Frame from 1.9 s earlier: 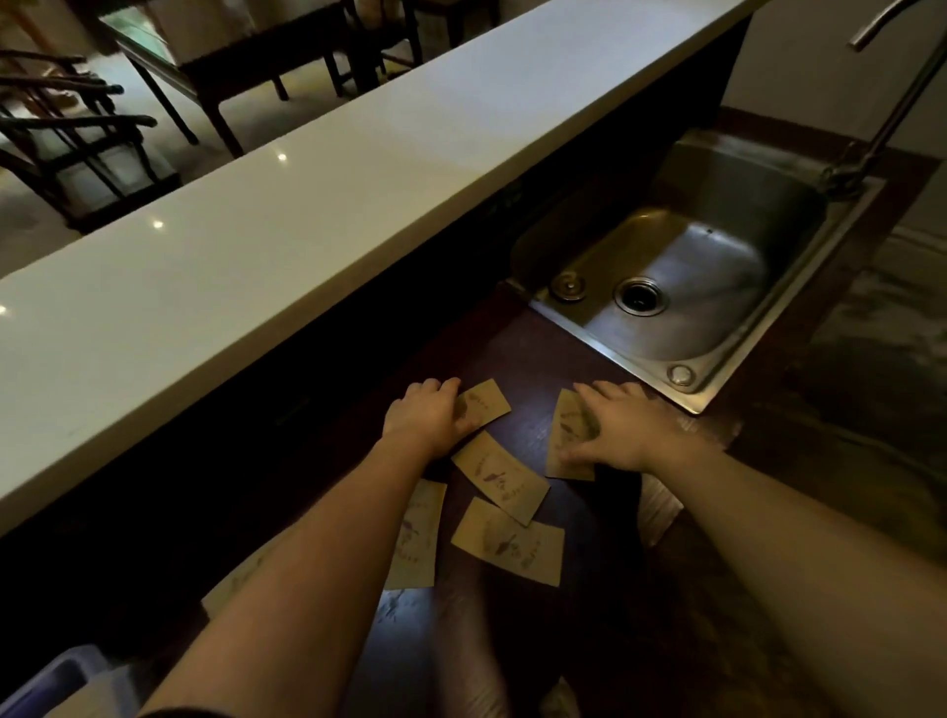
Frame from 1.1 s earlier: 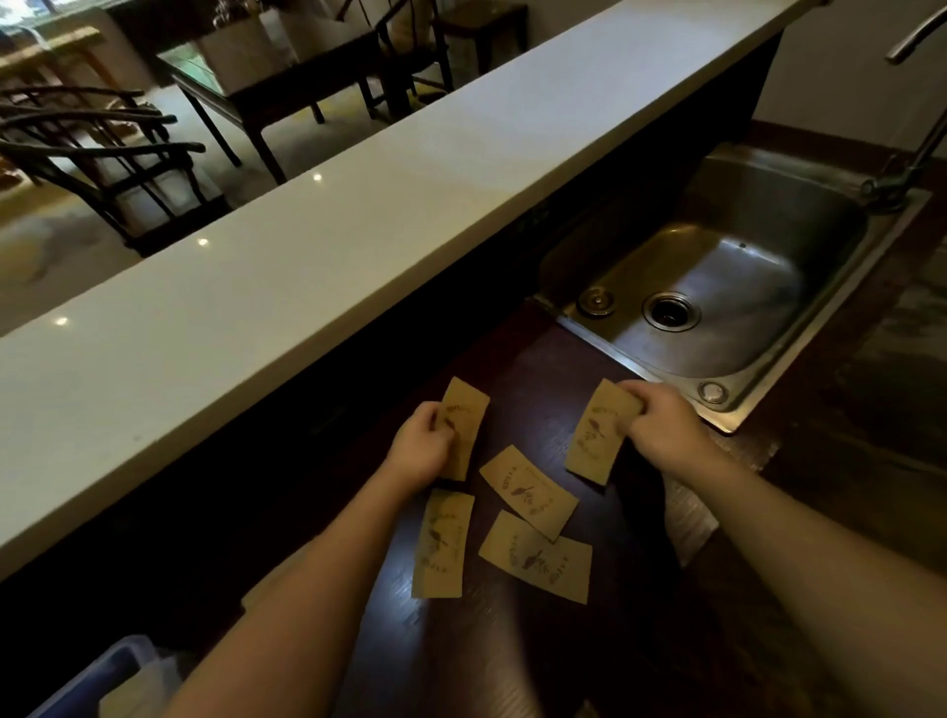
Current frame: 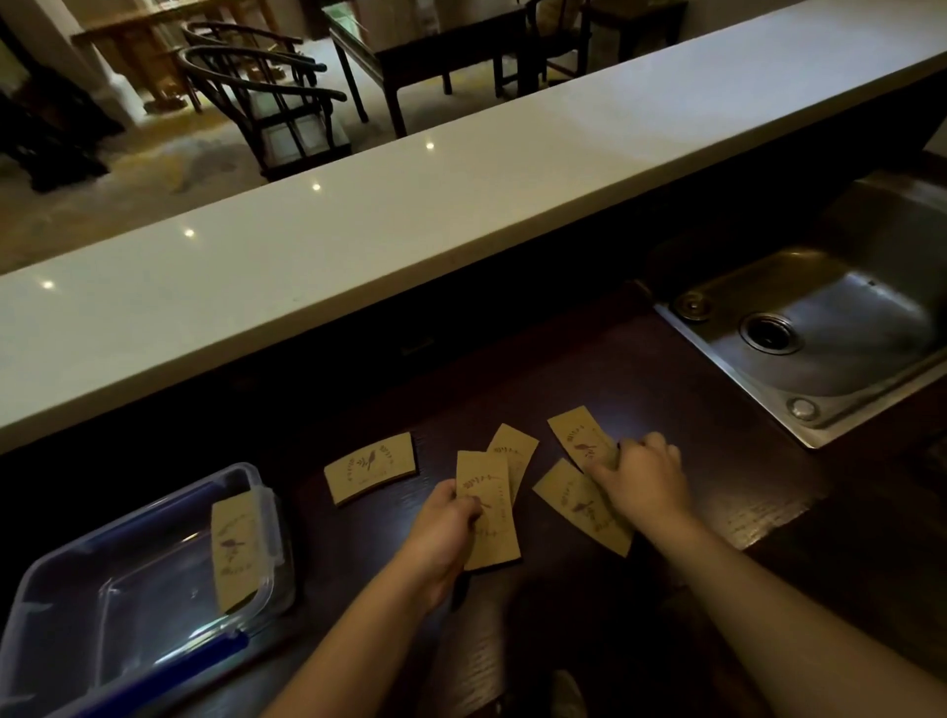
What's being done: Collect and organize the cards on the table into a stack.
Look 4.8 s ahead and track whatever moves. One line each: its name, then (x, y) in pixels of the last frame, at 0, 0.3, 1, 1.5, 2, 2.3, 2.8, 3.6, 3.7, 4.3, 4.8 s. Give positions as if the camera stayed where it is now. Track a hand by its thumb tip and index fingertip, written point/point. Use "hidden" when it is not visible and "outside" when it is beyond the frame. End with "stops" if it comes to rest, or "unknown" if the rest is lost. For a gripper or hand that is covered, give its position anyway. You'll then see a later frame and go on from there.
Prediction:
brown printed card stack: (485, 509) (477, 505) (489, 499) (457, 495) (481, 492) (480, 506) (419, 521) (505, 500) (510, 508) (448, 489) (362, 467)
brown printed card: (586, 444) (590, 448) (489, 497) hidden hidden hidden hidden hidden hidden hidden hidden
brown printed card: (584, 506) (584, 506) (584, 506) (577, 505) (532, 478) (481, 504) hidden hidden hidden hidden hidden
brown printed card: (509, 459) (509, 459) (509, 459) (509, 459) (509, 459) (509, 459) (495, 473) (505, 497) hidden hidden hidden
left hand: (480, 504)/(488, 487) (471, 499)/(479, 481) (483, 486)/(488, 476) (449, 481)/(456, 473) (463, 460)/(490, 464) (479, 492)/(484, 481) (411, 502)/(416, 495) (507, 504)/(510, 477) (511, 512)/(518, 483) (424, 510)/(412, 490) (339, 479)/(311, 473)
right hand: (588, 458)/(620, 460) (607, 453)/(617, 455) (498, 498)/(511, 506) (581, 536)/(607, 508) (537, 478)/(543, 481) (482, 502)/(502, 514) (492, 488)/(526, 445) (511, 461)/(515, 450) (517, 470)/(517, 444) (475, 477)/(464, 461) (383, 461)/(381, 452)

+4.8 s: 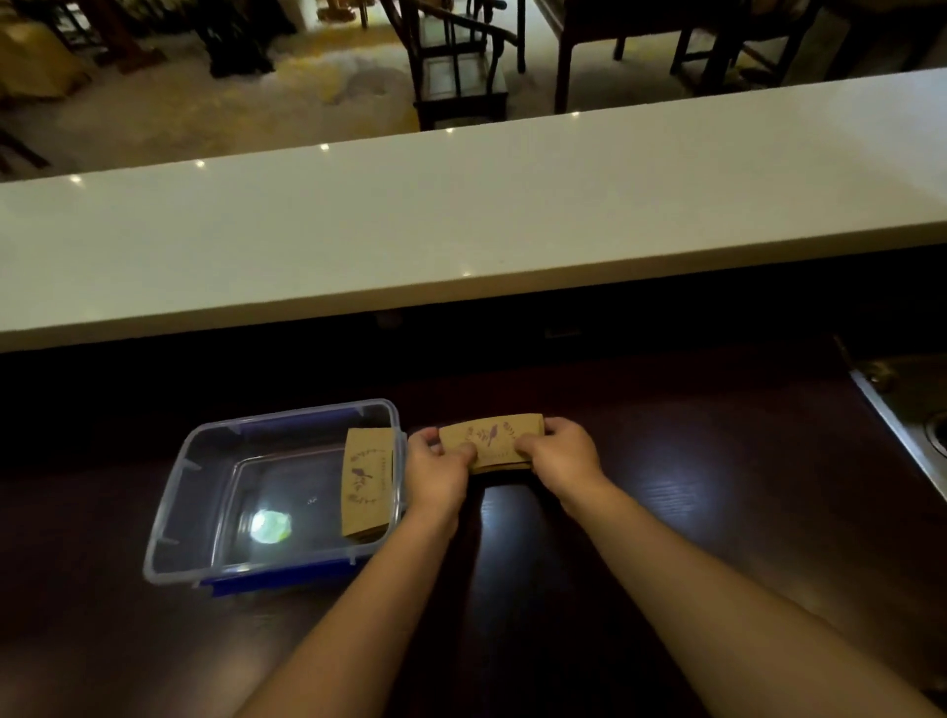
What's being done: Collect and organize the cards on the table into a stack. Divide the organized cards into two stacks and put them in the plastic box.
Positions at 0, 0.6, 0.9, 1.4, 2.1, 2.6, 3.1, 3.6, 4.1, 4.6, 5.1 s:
brown printed card stack: (493, 441) (494, 444) (503, 456) (546, 492) (549, 482) (536, 487) (545, 466) (546, 490) (399, 500) (267, 467) (304, 487)
left hand: (469, 446)/(441, 429) (482, 441)/(459, 433) (492, 466)/(465, 433) (524, 514)/(510, 461) (543, 500)/(536, 427) (526, 511)/(534, 458) (510, 476)/(497, 448) (515, 515)/(513, 498) (380, 494)/(391, 486) (254, 465)/(267, 460) (293, 479)/(299, 477)
right hand: (517, 444)/(514, 433) (507, 452)/(514, 438) (520, 472)/(536, 436) (573, 521)/(583, 460) (543, 514)/(547, 472) (540, 516)/(550, 475) (577, 491)/(604, 433) (552, 482)/(544, 463) (395, 482)/(391, 460) (386, 448)/(397, 442) (386, 459)/(386, 454)

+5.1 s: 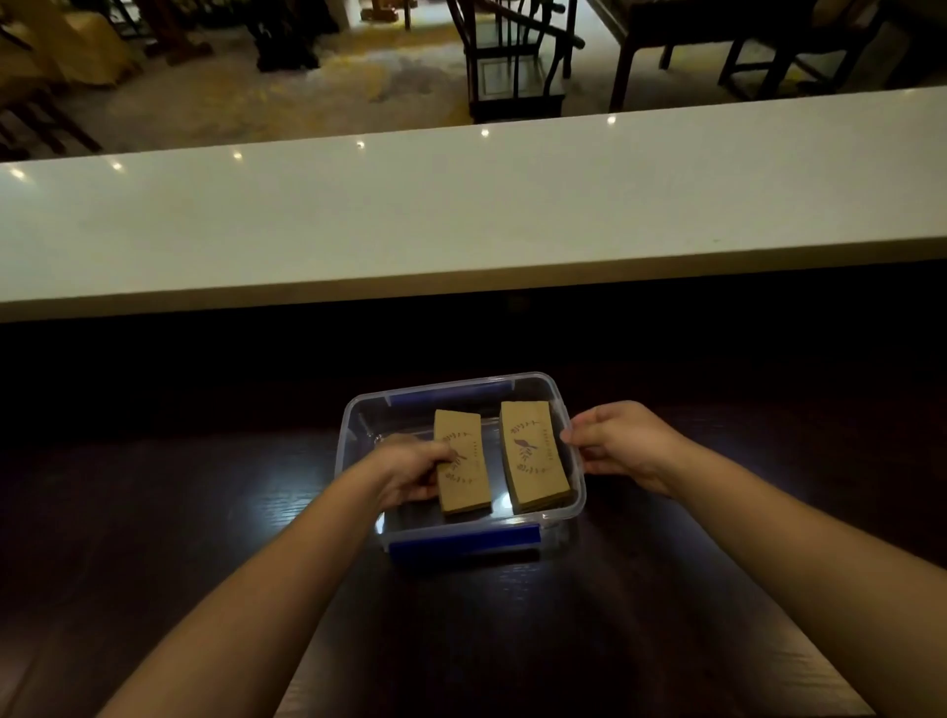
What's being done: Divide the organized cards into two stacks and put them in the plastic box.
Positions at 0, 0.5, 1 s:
brown printed card stack: (462, 462) (483, 464) (485, 463)
left hand: (453, 453)/(455, 452) (475, 452)/(470, 452) (477, 450)/(459, 448)

